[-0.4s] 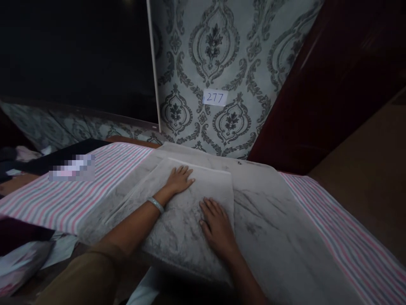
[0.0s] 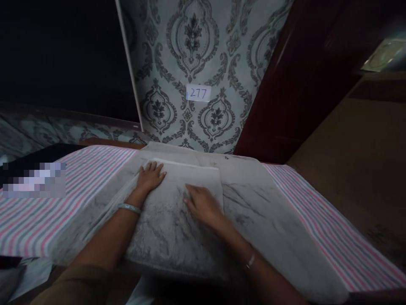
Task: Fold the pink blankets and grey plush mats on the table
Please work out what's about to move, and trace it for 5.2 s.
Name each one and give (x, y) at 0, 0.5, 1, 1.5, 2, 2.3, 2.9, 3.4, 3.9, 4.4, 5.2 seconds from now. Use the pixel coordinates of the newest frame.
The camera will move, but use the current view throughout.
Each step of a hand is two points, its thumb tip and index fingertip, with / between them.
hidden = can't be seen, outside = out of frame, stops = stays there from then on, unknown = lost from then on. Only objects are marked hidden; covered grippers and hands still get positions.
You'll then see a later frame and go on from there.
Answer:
left hand: (164, 173)/(161, 166) (164, 172)/(161, 165) (163, 175)/(157, 167) (166, 224)/(168, 204) (123, 227)/(121, 209) (109, 225)/(108, 213) (130, 182)/(135, 177) (139, 171)/(142, 170) (132, 167)/(135, 170) (140, 176)/(140, 173) (107, 231)/(116, 215)
right hand: (183, 201)/(183, 186) (195, 177)/(201, 170) (213, 190)/(216, 180) (183, 230)/(185, 206) (227, 218)/(229, 198) (191, 240)/(183, 219) (191, 239)/(185, 221) stops

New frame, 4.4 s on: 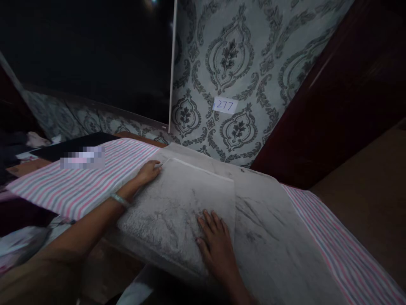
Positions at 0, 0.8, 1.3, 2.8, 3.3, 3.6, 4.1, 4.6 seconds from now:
small folded grey plush mat: (183, 210) (183, 210) (183, 210) (167, 216) (168, 223) (164, 222) (174, 222) (174, 222)
left hand: (161, 169)/(161, 166) (129, 210)/(136, 199) (193, 274)/(210, 248) unknown
right hand: (202, 238)/(197, 219) (201, 238)/(198, 220) (230, 245)/(233, 225) (240, 219)/(239, 211) (255, 228)/(257, 212) (244, 219)/(248, 199) (228, 212)/(225, 206) (227, 213)/(223, 206)

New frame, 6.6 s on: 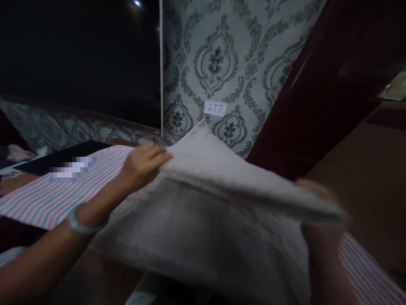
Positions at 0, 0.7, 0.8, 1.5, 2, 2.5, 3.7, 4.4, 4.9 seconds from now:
small folded grey plush mat: (222, 174) (203, 202) stops
left hand: (161, 163)/(171, 161) (150, 212)/(161, 199) (150, 212)/(162, 199) (155, 219)/(166, 213) (188, 168)/(187, 164) (203, 175)/(200, 168) (186, 202)/(188, 190) (209, 245)/(222, 229) (207, 243)/(219, 228)

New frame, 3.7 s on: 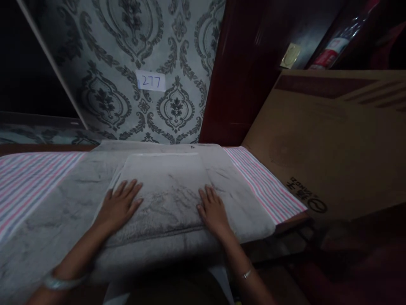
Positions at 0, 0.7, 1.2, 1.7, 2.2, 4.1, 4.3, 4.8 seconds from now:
left hand: (141, 201)/(142, 187) (173, 231)/(182, 211) (171, 230)/(179, 212) (170, 231)/(180, 213) (169, 234)/(178, 215) unknown
right hand: (199, 206)/(199, 191) (216, 210)/(215, 198) (216, 212)/(214, 199) (215, 224)/(213, 205) (214, 223)/(211, 204) unknown

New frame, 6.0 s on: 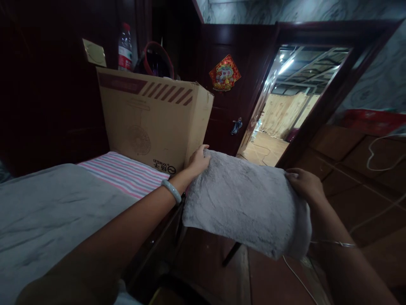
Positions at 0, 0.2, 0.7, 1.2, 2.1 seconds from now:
left hand: (209, 156)/(210, 146) (205, 154)/(207, 148) (204, 156)/(208, 149) (215, 161)/(212, 147) (46, 255)/(56, 229)
right hand: (286, 173)/(287, 172) (287, 170)/(281, 168) (282, 168)/(279, 164) (268, 163)/(271, 154) (234, 182)/(234, 165)

